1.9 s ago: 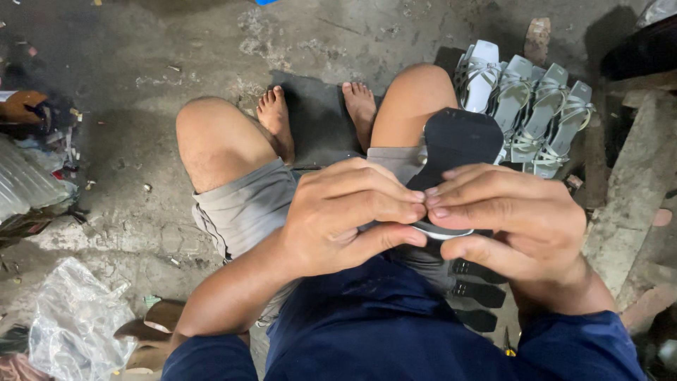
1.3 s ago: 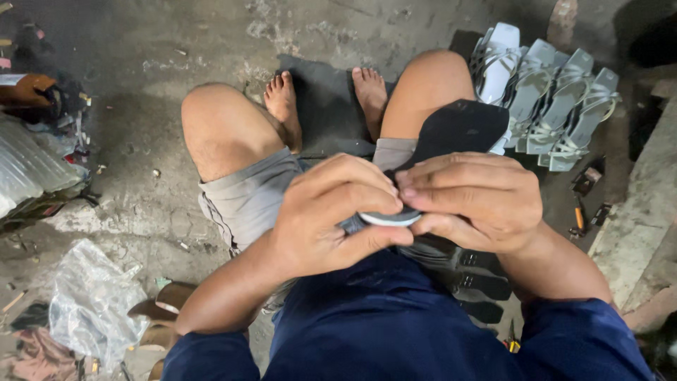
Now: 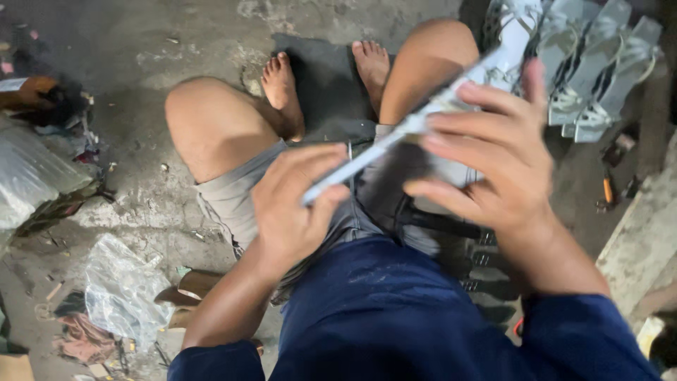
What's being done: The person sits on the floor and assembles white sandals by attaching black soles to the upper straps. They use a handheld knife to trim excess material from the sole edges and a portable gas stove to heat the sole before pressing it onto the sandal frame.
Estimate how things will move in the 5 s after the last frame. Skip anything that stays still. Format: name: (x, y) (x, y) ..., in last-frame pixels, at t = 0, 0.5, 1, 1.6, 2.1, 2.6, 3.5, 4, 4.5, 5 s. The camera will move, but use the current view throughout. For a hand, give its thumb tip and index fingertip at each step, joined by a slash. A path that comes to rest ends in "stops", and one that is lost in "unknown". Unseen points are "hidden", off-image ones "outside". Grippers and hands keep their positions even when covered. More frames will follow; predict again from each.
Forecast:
white strappy sandal with black sole: (402, 129) (383, 155) (378, 152) (321, 180) (332, 191) (332, 194) (334, 200) (337, 202) (337, 205) (328, 183)
black-handled hammer: (442, 223) (442, 223) (442, 223) (421, 212) (453, 211) (398, 215) (389, 200) (392, 209) (396, 198) (414, 201)
left hand: (346, 183)/(334, 159) (309, 163)/(332, 131) (336, 150)/(340, 126) (343, 197)/(287, 109) (343, 235)/(321, 133) (343, 236)/(322, 144) (346, 227)/(325, 152) (344, 220)/(329, 153) (351, 217)/(331, 145) (343, 227)/(316, 150)
right hand: (422, 179)/(447, 144) (409, 176)/(407, 152) (382, 154)/(417, 146) (448, 224)/(417, 185) (432, 233)/(414, 200) (377, 232)/(369, 219) (364, 226)/(356, 213) (363, 221)/(358, 211) (368, 218)/(362, 206) (389, 220)/(385, 207)

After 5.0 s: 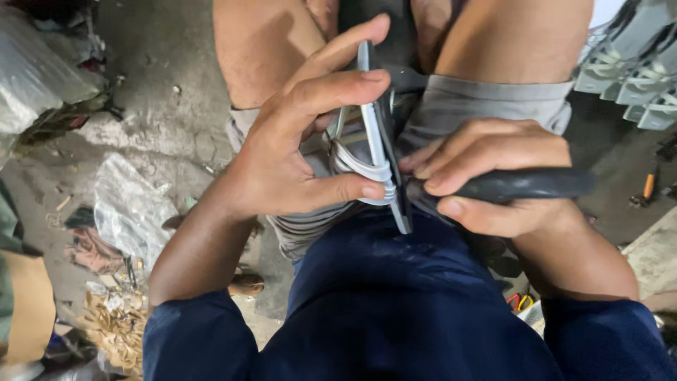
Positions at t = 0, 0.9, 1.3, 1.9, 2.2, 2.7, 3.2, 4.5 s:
white strappy sandal with black sole: (379, 143) (384, 156) (384, 158) (389, 162) (389, 166) (385, 192) (388, 173) (397, 186)
black-handled hammer: (497, 185) (485, 190) (491, 198) (521, 185) (514, 201) (534, 184) (489, 207) (459, 198)
left hand: (385, 202)/(374, 93) (383, 200)/(384, 106) (386, 189)/(389, 105) (390, 192)/(402, 117) (396, 183)/(407, 124) (402, 181)/(412, 152) (394, 216)/(419, 105) (403, 209)/(405, 156)
right hand: (443, 201)/(442, 184) (424, 206)/(423, 190) (425, 200)/(421, 184) (443, 202)/(435, 187) (434, 187)/(438, 170) (447, 192)/(443, 170) (436, 213)/(431, 194) (403, 216)/(406, 168)

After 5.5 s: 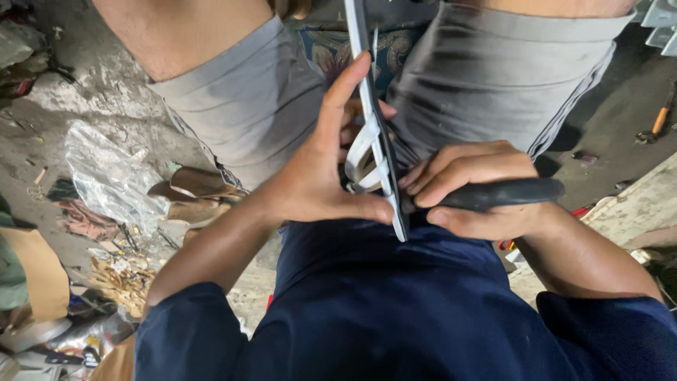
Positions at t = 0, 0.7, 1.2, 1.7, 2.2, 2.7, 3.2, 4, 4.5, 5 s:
white strappy sandal with black sole: (372, 111) (381, 126) (398, 122) (397, 136) (393, 152) (355, 90) (613, 40) outside outside outside
black-handled hammer: (481, 196) (482, 198) (491, 189) (495, 203) (497, 184) (448, 196) (441, 172) stops
left hand: (390, 221)/(351, 69) (390, 213)/(385, 112) (397, 222)/(411, 144) (395, 221)/(409, 137) (391, 210)/(391, 117) (375, 106)/(370, 54) (335, 89)/outside outside outside outside
right hand: (431, 211)/(427, 196) (423, 215)/(421, 200) (436, 221)/(427, 207) (431, 224)/(430, 210) (430, 212)/(420, 198) (467, 218)/(453, 171) (539, 141)/(587, 122) outside outside outside

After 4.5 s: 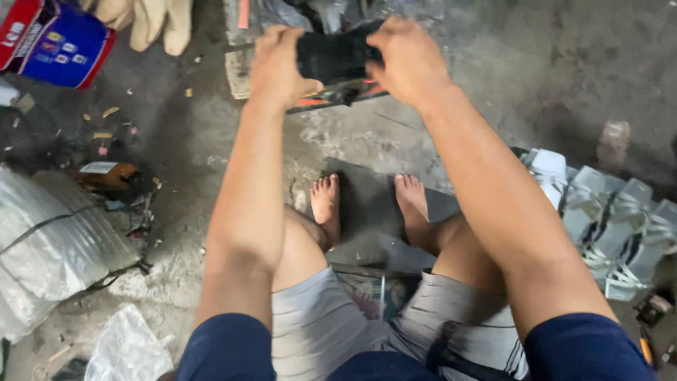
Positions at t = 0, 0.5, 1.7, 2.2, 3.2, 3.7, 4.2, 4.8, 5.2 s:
black rubber sole: (341, 55) (329, 57) (329, 67) outside (353, 17) outside outside (414, 215) (484, 243)
left hand: (316, 85)/(299, 28) (320, 96)/(309, 39) (319, 67)/(301, 53) (314, 34)/outside (322, 69)/(307, 43) (284, 32)/(260, 24) (279, 43)/(248, 26) (386, 210)/(387, 209) (494, 242)/(514, 190)
right hand: (372, 61)/(373, 28) (361, 82)/(358, 39) (348, 73)/(362, 58) (379, 10)/outside (389, 32)/outside (398, 9)/outside (548, 10)/(568, 5) outside outside

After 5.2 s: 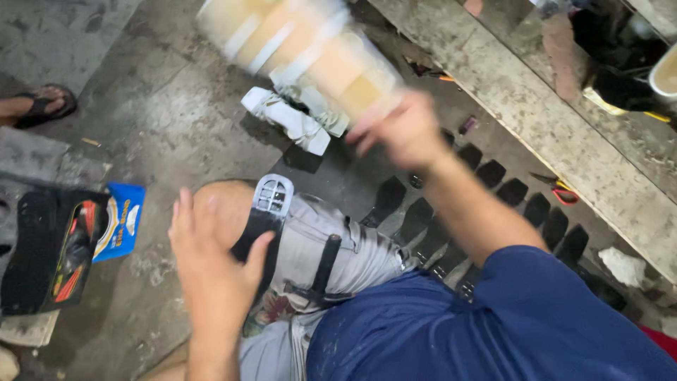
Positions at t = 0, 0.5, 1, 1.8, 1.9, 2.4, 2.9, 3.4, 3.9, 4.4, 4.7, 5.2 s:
black rubber sole: (259, 241) (240, 256) (240, 256) (240, 256) (240, 256) (240, 256) (263, 237) (299, 162) (278, 306) (232, 329) (240, 326) (237, 332)
white sandal upper with tan underside: (301, 51) (32, 281) (41, 139) (81, 120) (87, 112) (78, 204) (66, 294) (189, 324) (161, 336) (191, 345) (197, 338) (191, 342)
left hand: (257, 237)/(205, 207) (19, 277)/outside (154, 221)/(125, 210) (159, 230)/(128, 216) (158, 232)/(127, 219) outside (7, 297)/outside (163, 319)/(113, 298) (151, 365)/(131, 323) outside/(132, 338) (165, 365)/(146, 334) (172, 351)/(135, 332)
right hand: (374, 121)/(369, 122) (151, 254)/(116, 251) (42, 125)/(37, 115) (90, 96)/(92, 91) (93, 93)/(96, 88) (107, 150)/(108, 157) (267, 205)/(269, 189) (306, 162)/(301, 136) (257, 293)/(244, 274) (236, 304)/(222, 285) (237, 308)/(224, 287) (228, 324)/(208, 299)

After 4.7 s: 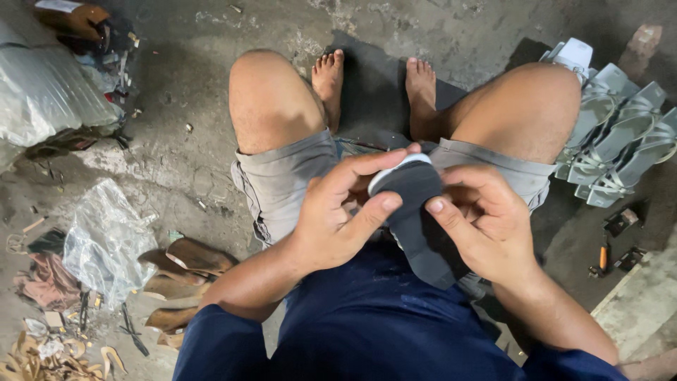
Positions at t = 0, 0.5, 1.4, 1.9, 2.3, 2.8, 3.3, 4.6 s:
black rubber sole: (421, 220) (411, 216) (456, 193) (455, 197) (447, 184) (446, 193) (424, 183) (396, 139)
white sandal upper with tan underside: (402, 196) (397, 193) (454, 157) (456, 154) (445, 156) (454, 167) (432, 150) (396, 155)
left hand: (389, 197)/(397, 155) (391, 187)/(384, 137) (437, 220)/(425, 187) (449, 185)/(430, 116) (433, 182)/(433, 137) (427, 184)/(435, 157) (383, 144)/(390, 130) (440, 172)/(447, 160)
right hand: (433, 206)/(444, 181) (421, 210)/(430, 176) (491, 156)/(542, 156) (481, 162)/(508, 138) (501, 154)/(506, 153) (474, 180)/(489, 167) (470, 179)/(479, 134) (452, 173)/(463, 160)

